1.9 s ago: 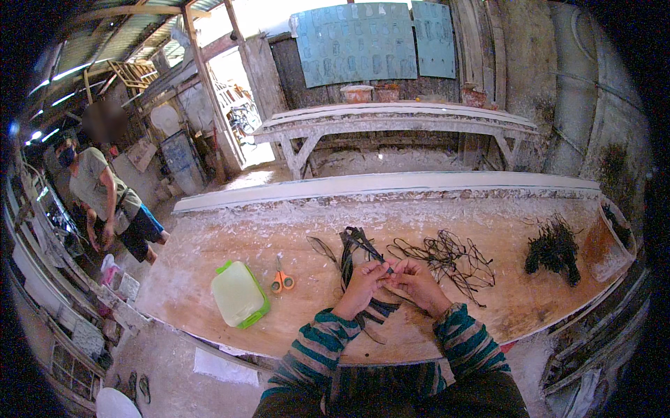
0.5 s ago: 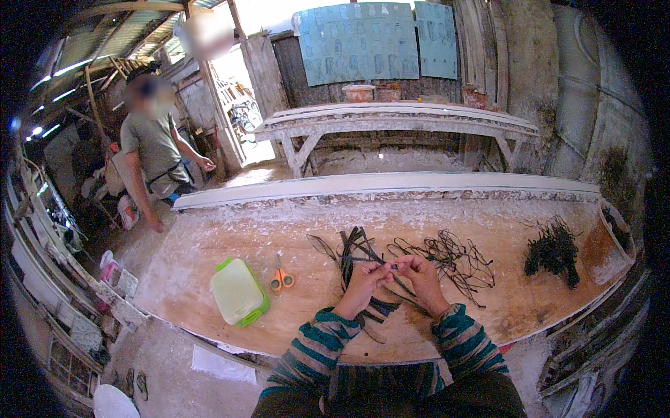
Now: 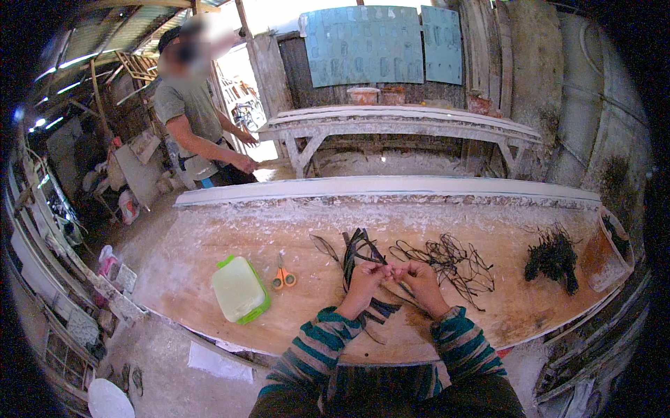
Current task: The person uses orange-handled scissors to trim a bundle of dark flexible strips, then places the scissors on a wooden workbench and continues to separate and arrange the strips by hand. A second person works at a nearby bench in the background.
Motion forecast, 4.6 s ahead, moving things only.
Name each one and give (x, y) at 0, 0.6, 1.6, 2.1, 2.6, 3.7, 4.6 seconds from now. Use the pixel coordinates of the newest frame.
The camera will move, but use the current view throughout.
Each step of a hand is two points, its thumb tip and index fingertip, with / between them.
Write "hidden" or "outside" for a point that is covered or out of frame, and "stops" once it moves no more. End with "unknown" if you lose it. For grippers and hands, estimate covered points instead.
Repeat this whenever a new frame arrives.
black flexible strip loop: (381, 258) (391, 251) (402, 245) (400, 246) (413, 250) (393, 268) (391, 265)
left hand: (389, 267)/(390, 269) (392, 271)/(388, 269) (391, 271)/(393, 270) (391, 269)/(392, 270) (395, 271)/(395, 267) (393, 273)/(386, 254) (394, 271)/(384, 254)

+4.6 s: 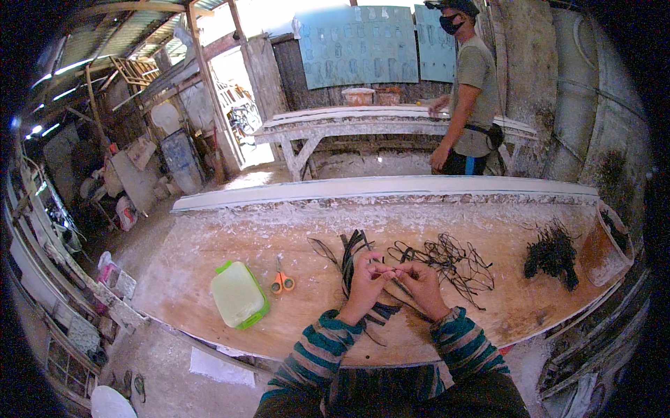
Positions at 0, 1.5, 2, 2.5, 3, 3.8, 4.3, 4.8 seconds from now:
black flexible strip loop: (389, 266) (396, 269) (395, 265) (394, 266) (397, 283) (394, 279) (399, 288) (402, 293)
left hand: (392, 272)/(382, 256) (391, 276)/(392, 268) (394, 274)/(396, 270) (394, 273)/(395, 271) (390, 279)/(388, 282) (398, 274)/(395, 277) (397, 279)/(399, 287) (399, 287)/(394, 297)
right hand: (398, 274)/(397, 271) (404, 270)/(400, 269) (401, 270)/(399, 268) (399, 272)/(397, 271) (403, 275)/(407, 270) (400, 273)/(398, 267) (402, 280)/(400, 275) (405, 285)/(413, 277)

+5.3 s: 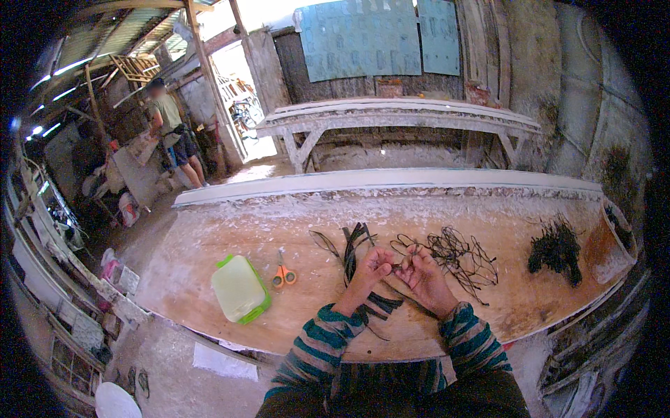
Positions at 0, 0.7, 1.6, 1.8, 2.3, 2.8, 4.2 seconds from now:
black flexible strip loop: (398, 266) (402, 256) (401, 260) (415, 275) (398, 252) (378, 262) (419, 268)
left hand: (393, 265)/(392, 255) (380, 257)/(381, 247) (396, 269)/(392, 272) (412, 295)/(404, 295) (374, 252)/(375, 248) (369, 252)/(369, 246) (412, 290)/(409, 285)
right hand: (414, 257)/(409, 249) (418, 249)/(413, 246) (404, 264)/(410, 249) (416, 259)/(416, 246) (421, 252)/(420, 251) (403, 284)/(393, 282) (430, 246)/(430, 244)

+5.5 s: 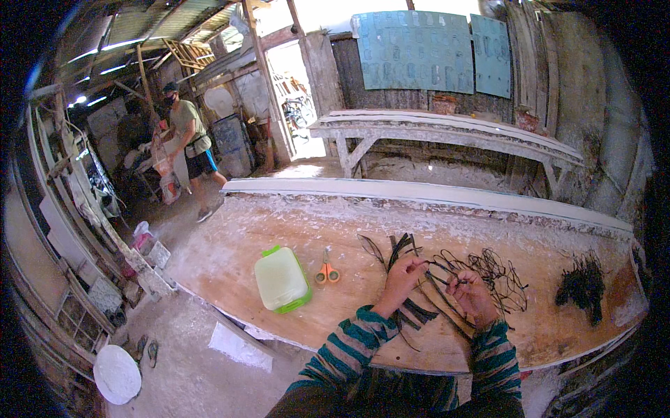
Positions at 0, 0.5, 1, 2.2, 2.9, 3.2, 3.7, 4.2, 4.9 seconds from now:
black flexible strip loop: (442, 272) (446, 272) (458, 281) (432, 276) (452, 278) (435, 267) (425, 278) (444, 275) (452, 280)
left hand: (425, 265)/(423, 265) (433, 273)/(432, 274) (450, 305)/(446, 305) (422, 269)/(421, 267) (445, 293)/(439, 292) (419, 261)/(417, 259) (416, 266)/(418, 262) (435, 282)/(436, 280) (447, 293)/(447, 290)
right hand: (462, 286)/(458, 280) (450, 281)/(454, 276) (464, 268)/(461, 262) (436, 292)/(442, 292) (467, 263)/(466, 256) (451, 276)/(449, 273) (432, 299)/(433, 297) (446, 279)/(453, 279) (464, 266)/(464, 261)

